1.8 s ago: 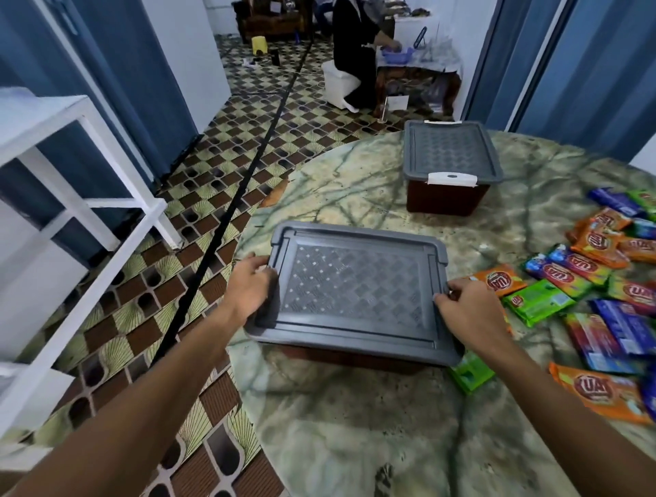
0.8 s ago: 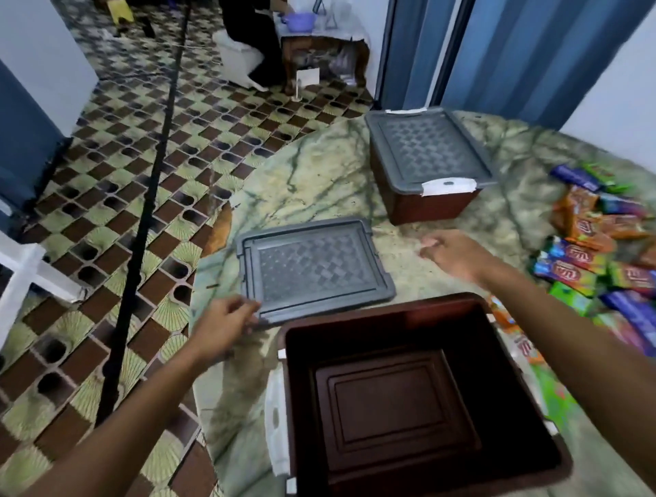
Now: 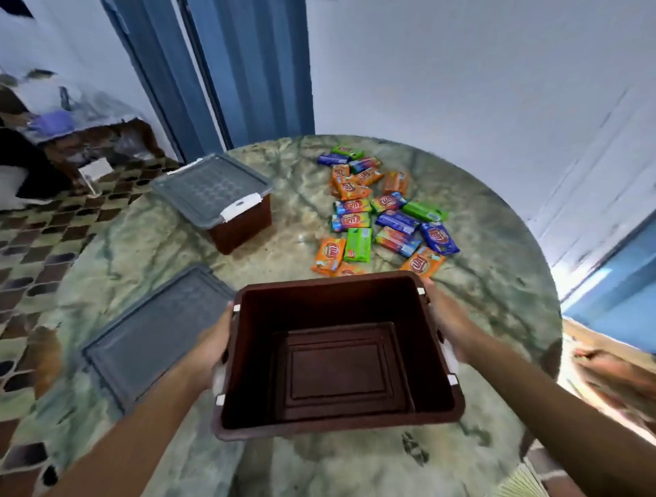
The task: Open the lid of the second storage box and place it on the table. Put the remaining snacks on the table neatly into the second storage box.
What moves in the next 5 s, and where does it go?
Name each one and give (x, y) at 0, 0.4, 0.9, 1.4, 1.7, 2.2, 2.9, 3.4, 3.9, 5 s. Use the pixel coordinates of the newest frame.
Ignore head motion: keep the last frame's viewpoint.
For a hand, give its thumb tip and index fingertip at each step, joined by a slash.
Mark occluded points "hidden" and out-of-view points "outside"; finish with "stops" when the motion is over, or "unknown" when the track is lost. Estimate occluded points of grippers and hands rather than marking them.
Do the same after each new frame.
brown storage box: (338, 356) (377, 392) (378, 369) (376, 340) stops
orange snack packet: (350, 272) (350, 272) (350, 272) (350, 272) (356, 270) (354, 259) (348, 325) stops
orange snack packet: (422, 264) (422, 264) (422, 264) (422, 264) (419, 266) (414, 262) (394, 328) (402, 334) stops
orange snack packet: (329, 255) (329, 255) (329, 255) (329, 255) (329, 255) (329, 255) (329, 255) (329, 255) (331, 254) (351, 351)
green snack packet: (373, 299) (373, 299) (373, 299) (373, 299) (373, 299) (373, 299) (373, 299) (373, 299) (380, 279) (401, 354)
left hand: (237, 297)/(255, 321) (293, 308)/(305, 342) (293, 294)/(309, 322) (295, 269)/(299, 275) (357, 273)/(346, 268) (366, 269)/(356, 252) (337, 337)/(341, 317) (324, 258)/(323, 250) (347, 253)/(334, 241) (333, 354)/(348, 343)
right hand: (419, 272)/(400, 298) (486, 336)/(458, 350) (477, 311)/(447, 337) (469, 279)/(456, 301) (426, 268)/(416, 253) (420, 274)/(412, 249) (392, 347)/(399, 318) (456, 266)/(453, 255) (393, 279)/(360, 267) (408, 370)/(417, 337)

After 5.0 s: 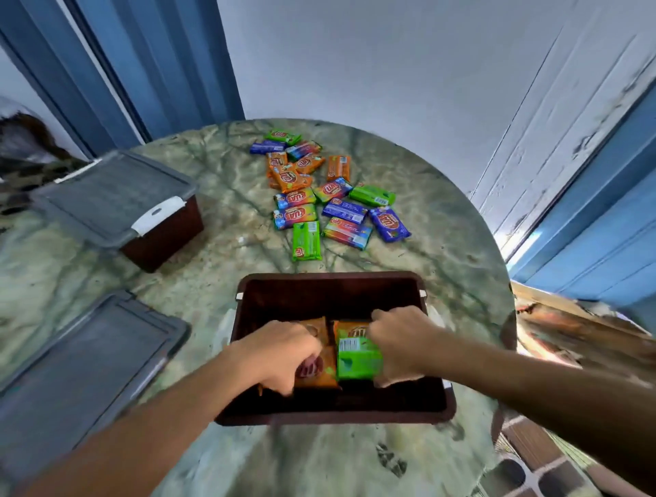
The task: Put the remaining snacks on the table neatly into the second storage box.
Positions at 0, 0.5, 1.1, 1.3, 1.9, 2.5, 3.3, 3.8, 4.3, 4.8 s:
brown storage box: (334, 348) (331, 349) (353, 296) stops
orange snack packet: (310, 368) (327, 329) stops
green snack packet: (364, 358) (382, 324) stops
green snack packet: (306, 241) (306, 241) (306, 241) (306, 241) (313, 237) (317, 250) (320, 284) stops
rainbow snack packet: (347, 233) (347, 233) (347, 233) (347, 233) (346, 233) (383, 233) (378, 280) stops
blue snack packet: (344, 211) (344, 211) (344, 211) (344, 211) (344, 211) (344, 211) (344, 211) (346, 219) (331, 228) (316, 323)
blue snack packet: (388, 223) (388, 223) (388, 223) (388, 223) (388, 223) (388, 223) (388, 223) (385, 228) (386, 232) (363, 299)
left hand: (288, 380)/(304, 363) (259, 289)/(253, 277) (272, 247)/(277, 259) (283, 214)/(274, 213) (323, 234)/(299, 213) (321, 265)/(323, 221) (293, 234)/(285, 227) (342, 207)/(351, 195) (342, 222)/(341, 199) (321, 322)/(323, 292)
right hand: (373, 381)/(378, 341) (391, 286)/(396, 272) (410, 228)/(410, 246) (396, 200)/(401, 199) (343, 242)/(344, 214) (392, 248)/(384, 221) (410, 213)/(405, 210) (390, 203)/(395, 199) (388, 218)/(395, 197) (384, 299)/(369, 264)

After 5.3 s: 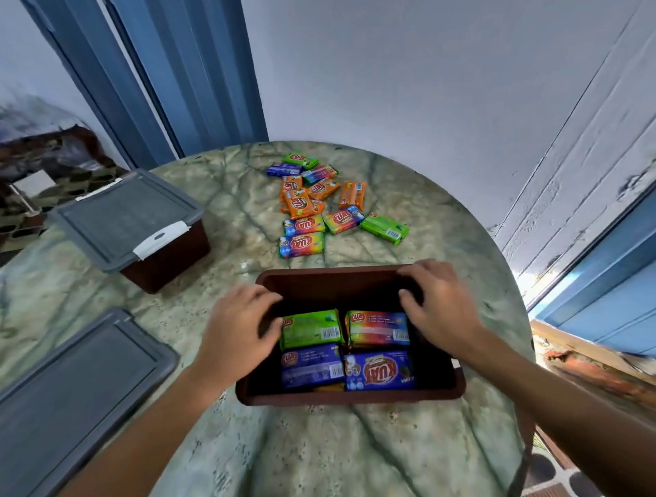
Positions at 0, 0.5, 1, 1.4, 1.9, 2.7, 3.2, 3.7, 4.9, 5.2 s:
brown storage box: (346, 336) (349, 326) (361, 284) (358, 279) stops
rainbow snack packet: (301, 245) (301, 245) (301, 245) (301, 245) (306, 245) (307, 246) (330, 209) (331, 274) (336, 272) (337, 270)
green snack packet: (384, 227) (384, 227) (384, 227) (381, 228) (373, 235) (377, 238) (373, 212) (374, 271) (368, 278) (367, 277)
left hand: (280, 317)/(279, 297) (258, 289)/(273, 310) (281, 254)/(288, 272) (306, 238)/(306, 220) (301, 249)/(302, 234) (304, 245)/(307, 236) (336, 225)/(328, 198) (334, 289)/(333, 262) (330, 283)/(342, 256) (342, 290)/(347, 253)
right hand: (399, 289)/(400, 269) (424, 277)/(430, 292) (422, 233)/(429, 243) (374, 211)/(373, 200) (376, 240)/(376, 215) (376, 241)/(371, 215) (384, 222)/(368, 181) (392, 273)/(371, 254) (379, 280)/(364, 255) (374, 282)/(356, 252)

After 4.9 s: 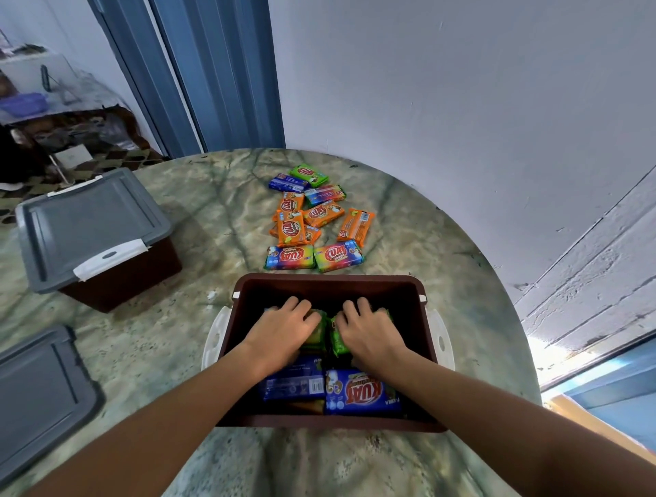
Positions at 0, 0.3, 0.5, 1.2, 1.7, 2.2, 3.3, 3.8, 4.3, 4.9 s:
rainbow snack packet: (305, 330) (305, 329) (294, 323) (294, 324) (291, 324) stops
green snack packet: (348, 336) (346, 337) (360, 326) (357, 324) (347, 325) stops
left hand: (295, 343)/(316, 310) (305, 357)/(322, 309) (298, 407)/(329, 326) (300, 385)/(320, 310) (302, 389)/(308, 304) (297, 386)/(308, 304) (300, 389)/(306, 304) (301, 388)/(306, 305) (312, 386)/(308, 305) (318, 324)/(331, 289)
right hand: (356, 349)/(344, 312) (348, 353)/(334, 309) (363, 406)/(334, 326) (357, 394)/(335, 313) (336, 348)/(348, 305) (327, 375)/(351, 306) (369, 307)/(358, 328) (350, 371)/(360, 319) (332, 397)/(325, 307) (342, 306)/(336, 281)

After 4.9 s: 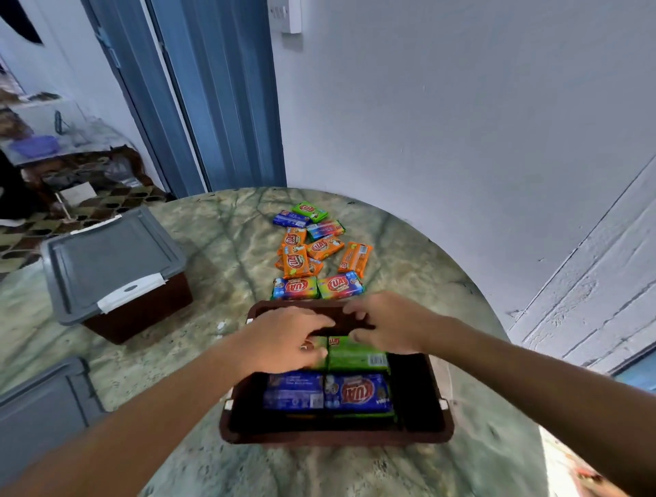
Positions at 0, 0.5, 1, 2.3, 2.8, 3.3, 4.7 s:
rainbow snack packet: (295, 288) (301, 286) (299, 293) (302, 396) (305, 387) (306, 387) (362, 320)
rainbow snack packet: (340, 285) (335, 283) (339, 294) (350, 394) (348, 387) (353, 389) (406, 307)
left hand: (328, 348)/(339, 317) (302, 290)/(306, 281) (300, 306)/(304, 274) (293, 404)/(328, 375) (304, 418)/(320, 341) (311, 411)/(322, 338) (243, 333)/(262, 352)
right hand: (350, 331)/(343, 309) (340, 282)/(332, 270) (343, 302)/(339, 281) (356, 415)/(346, 357) (353, 427)/(346, 337) (358, 352)/(377, 331) (417, 309)/(409, 339)

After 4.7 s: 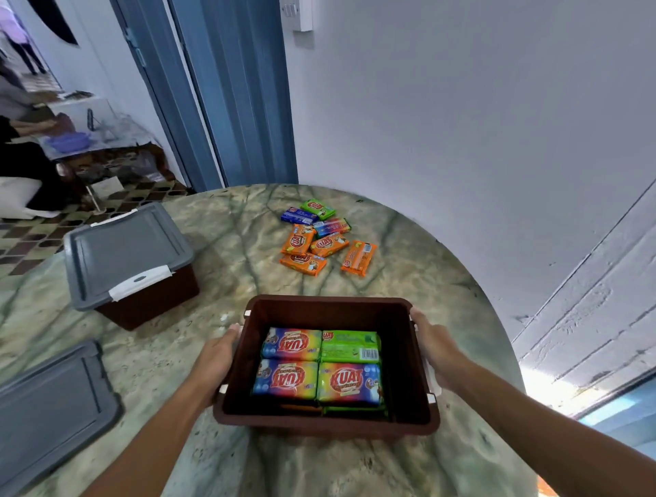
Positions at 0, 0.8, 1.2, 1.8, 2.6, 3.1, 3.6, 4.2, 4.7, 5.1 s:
brown storage box: (328, 364) (384, 310) stops
orange snack packet: (358, 257) (358, 257) (352, 264) (381, 234) (389, 273) (392, 270) (392, 270) (392, 270) (389, 267) (387, 268)
orange snack packet: (298, 240) (298, 240) (301, 234) (344, 247) (351, 288) (346, 287) stops
orange snack packet: (303, 262) (303, 262) (303, 262) (303, 262) (303, 262) (307, 266) (355, 246) (363, 311) (367, 312) (368, 314)
orange snack packet: (329, 244) (329, 244) (329, 244) (329, 244) (329, 244) (326, 248) (383, 232) (401, 299) stops
left hand: (240, 324)/(258, 343) (292, 279)/(296, 278) (314, 240)/(296, 229) (353, 258)/(344, 233) (364, 270)/(362, 270) (302, 272)/(307, 247) (362, 258)/(342, 245) (368, 340)/(356, 317) (376, 327)/(362, 270) (373, 332)/(361, 273)
right hand: (412, 308)/(404, 337) (421, 216)/(417, 215) (371, 256)/(345, 252) (393, 238)/(382, 225) (371, 248)/(361, 248) (336, 253)/(326, 240) (393, 246)/(381, 228) (429, 325)/(407, 296) (406, 324)/(370, 271) (408, 325)/(369, 273)

